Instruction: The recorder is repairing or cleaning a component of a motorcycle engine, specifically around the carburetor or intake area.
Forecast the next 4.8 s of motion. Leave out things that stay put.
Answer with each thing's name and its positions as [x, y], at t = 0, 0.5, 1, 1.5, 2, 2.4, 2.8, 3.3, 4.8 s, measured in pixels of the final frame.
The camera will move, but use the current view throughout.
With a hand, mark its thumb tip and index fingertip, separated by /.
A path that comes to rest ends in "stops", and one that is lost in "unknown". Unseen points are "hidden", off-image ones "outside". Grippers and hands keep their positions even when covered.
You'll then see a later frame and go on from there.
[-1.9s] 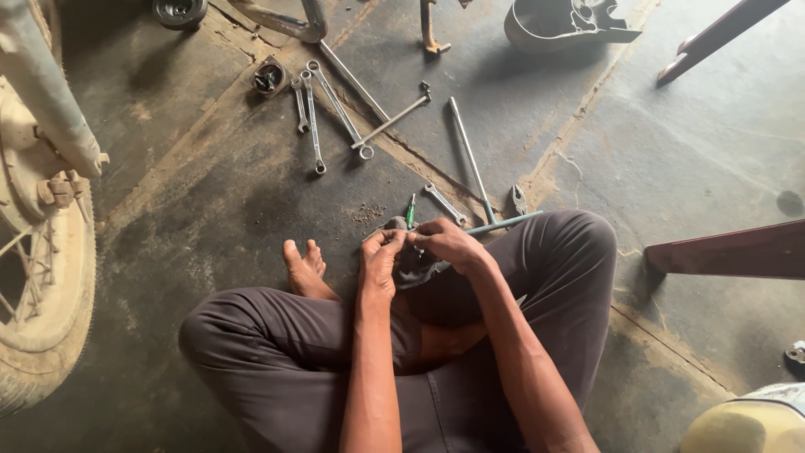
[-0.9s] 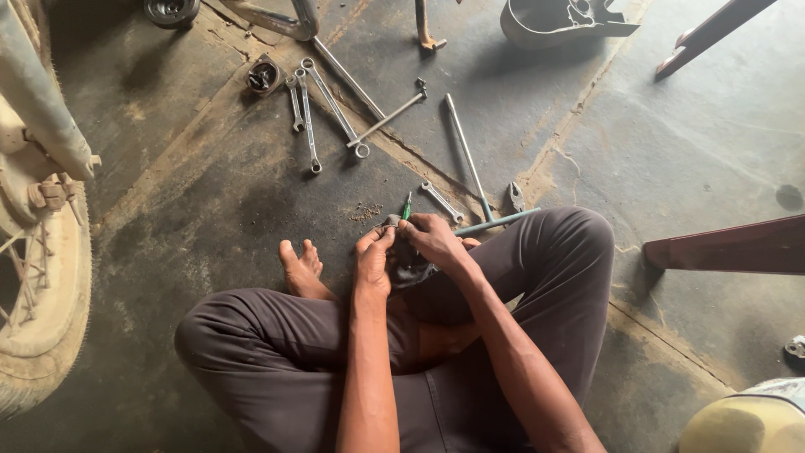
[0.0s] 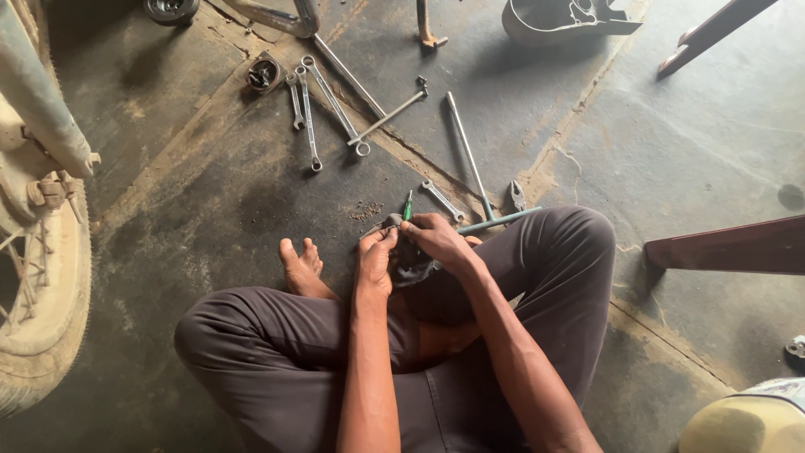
small metal cup: hidden hidden hidden [382, 229] [393, 227] [396, 223] [395, 223] [393, 221] [410, 54]
left hand: [396, 230]/[401, 225] [389, 228]/[395, 222] [372, 227]/[381, 225] [370, 228]/[384, 210] [383, 224]/[399, 208] [389, 224]/[400, 204] [388, 222]/[399, 207] [382, 220]/[394, 210] [345, 207]/[345, 206]
right hand: [401, 225]/[407, 238] [398, 229]/[400, 233] [425, 211]/[423, 212] [400, 236]/[401, 233] [400, 231]/[406, 234] [402, 228]/[409, 232] [404, 229]/[410, 224] [399, 235]/[398, 205] [409, 63]/[412, 45]

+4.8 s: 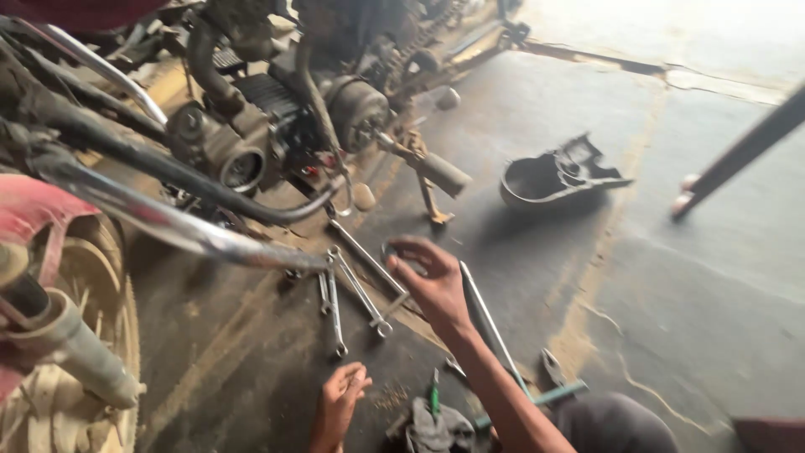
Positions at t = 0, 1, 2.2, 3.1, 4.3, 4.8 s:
small metal cup: [389, 253] [292, 28] [301, 24] [309, 18] [316, 18] [316, 20]
left hand: [361, 371]/[362, 366] [393, 371]/[396, 370] [397, 371]/[398, 370] [398, 378]/[399, 374] stops
right hand: [388, 264]/[390, 243] [303, 14]/outside [313, 10]/outside [324, 9]/outside [335, 11]/outside [341, 13]/outside

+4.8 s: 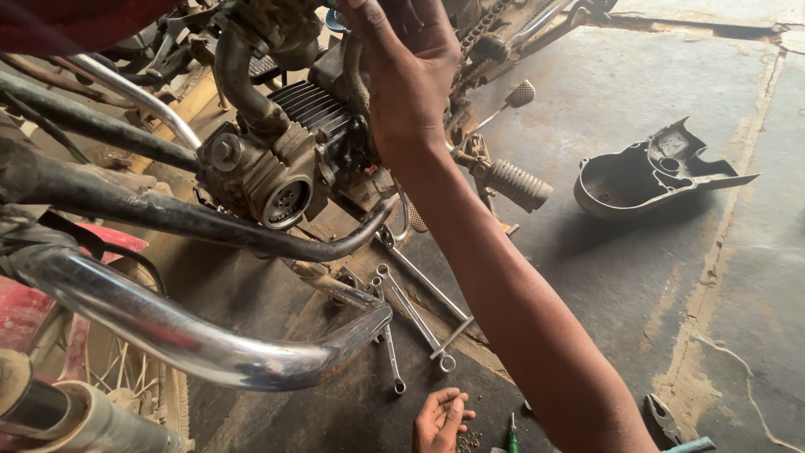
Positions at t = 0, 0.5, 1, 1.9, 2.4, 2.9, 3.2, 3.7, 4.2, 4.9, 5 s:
small metal cup: [336, 20] [329, 22] [332, 0] [330, 13] [322, 2] [330, 10] outside [378, 6] [370, 16] [454, 267] [473, 338]
small orange fuel filter: hidden hidden hidden hidden hidden hidden hidden hidden [337, 9] [429, 276] [451, 351]
left hand: [456, 400]/[455, 393] [460, 401]/[459, 393] [466, 402]/[465, 394] outside/[268, 450] [165, 348]/[182, 349] [172, 365]/[201, 350] [156, 350]/[195, 339] [160, 356]/[205, 331] [145, 360]/[204, 328] [119, 350]/[132, 346] [253, 414]/[230, 397]
right hand: [366, 7]/outside [345, 1]/outside [342, 9]/outside [347, 17]/outside [328, 25]/outside [336, 27]/outside [371, 21]/outside [391, 19]/[372, 1] [382, 28]/[373, 10] [460, 283]/[451, 256] [478, 360]/[472, 328]

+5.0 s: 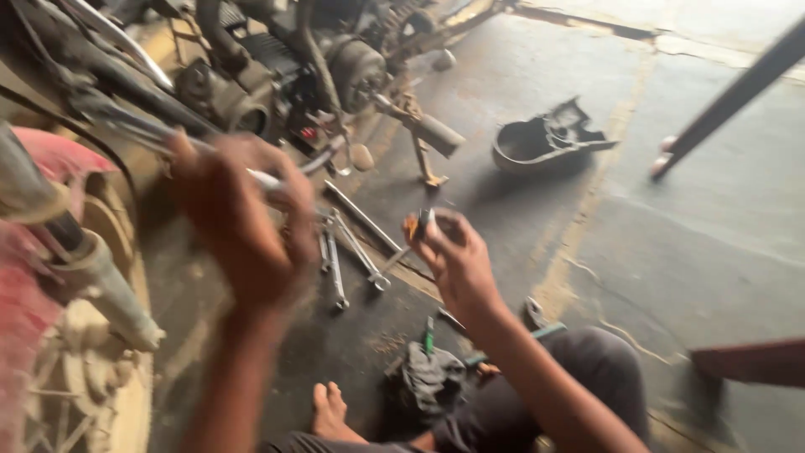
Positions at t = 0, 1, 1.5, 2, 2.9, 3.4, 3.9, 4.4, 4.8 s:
small metal cup: [426, 223] [390, 371] [405, 356] [397, 350] [396, 304] stops
small orange fuel filter: [411, 226] [379, 371] [375, 370] [366, 375] [374, 374] [375, 367] [392, 368] [414, 356] [418, 345]
left hand: [307, 185]/[290, 183] [381, 380]/[379, 366] [370, 375]/[373, 365] [361, 375]/[366, 370] [369, 373]/[371, 366] [372, 370]/[374, 361] [387, 374]/[387, 360] [415, 371]/[408, 354] [420, 351]/[411, 342]
right hand: [429, 228]/[426, 215] [392, 383]/[392, 364] [405, 359]/[403, 348] [396, 358]/[391, 341] [395, 311]/[398, 290] [387, 337]/[386, 322] [399, 376]/[394, 362] [427, 360]/[421, 346] [427, 343]/[422, 333]

